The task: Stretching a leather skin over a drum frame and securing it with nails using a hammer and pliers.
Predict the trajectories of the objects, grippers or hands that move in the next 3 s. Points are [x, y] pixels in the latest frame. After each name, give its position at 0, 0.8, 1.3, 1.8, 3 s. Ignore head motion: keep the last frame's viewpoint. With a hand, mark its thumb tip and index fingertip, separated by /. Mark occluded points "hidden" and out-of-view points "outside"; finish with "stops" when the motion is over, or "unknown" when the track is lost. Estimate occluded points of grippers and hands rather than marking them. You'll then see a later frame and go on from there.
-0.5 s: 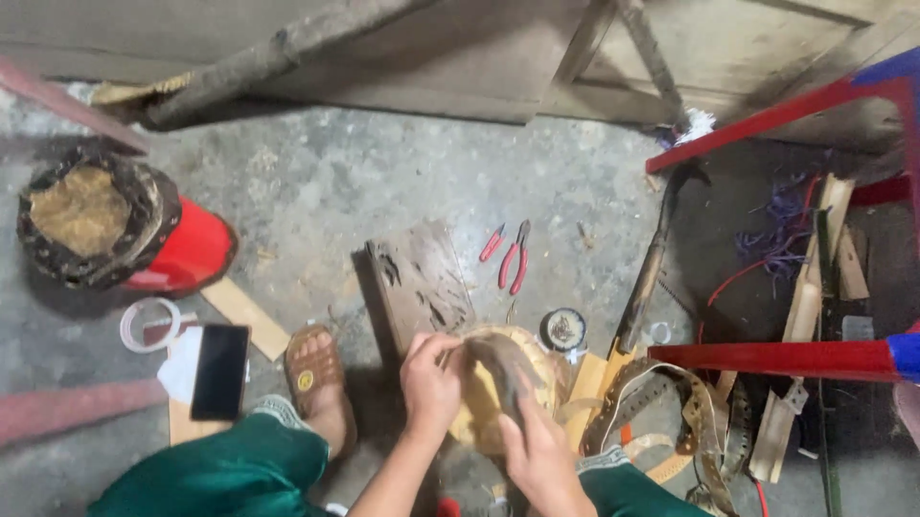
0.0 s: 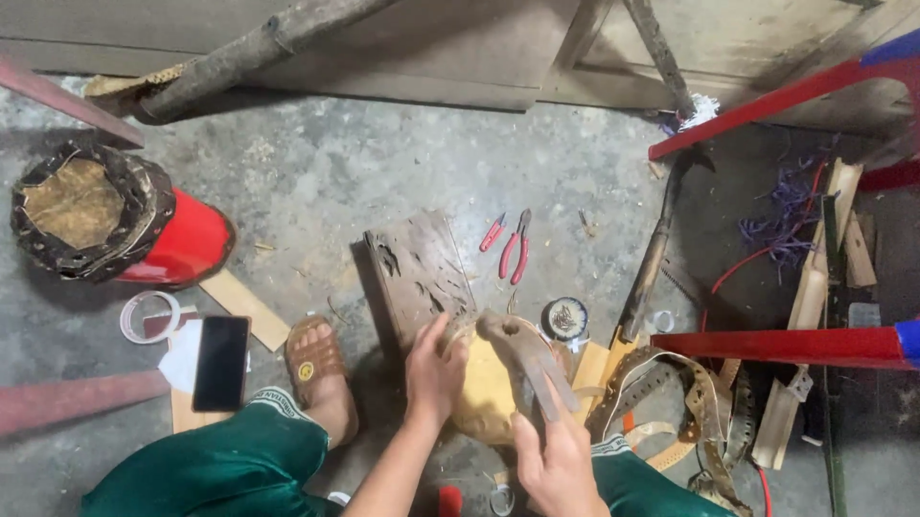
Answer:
metal hammer: [533, 366] [514, 362] [499, 361] [523, 368] [511, 362]
left hand: [460, 349]/[450, 316] [460, 340]/[464, 315] [460, 337]/[462, 318] [454, 337]/[462, 318] [448, 334]/[460, 318]
right hand: [517, 425]/[532, 374] [515, 418]/[518, 384] [502, 406]/[511, 365] [516, 426]/[529, 381] [515, 422]/[518, 385]

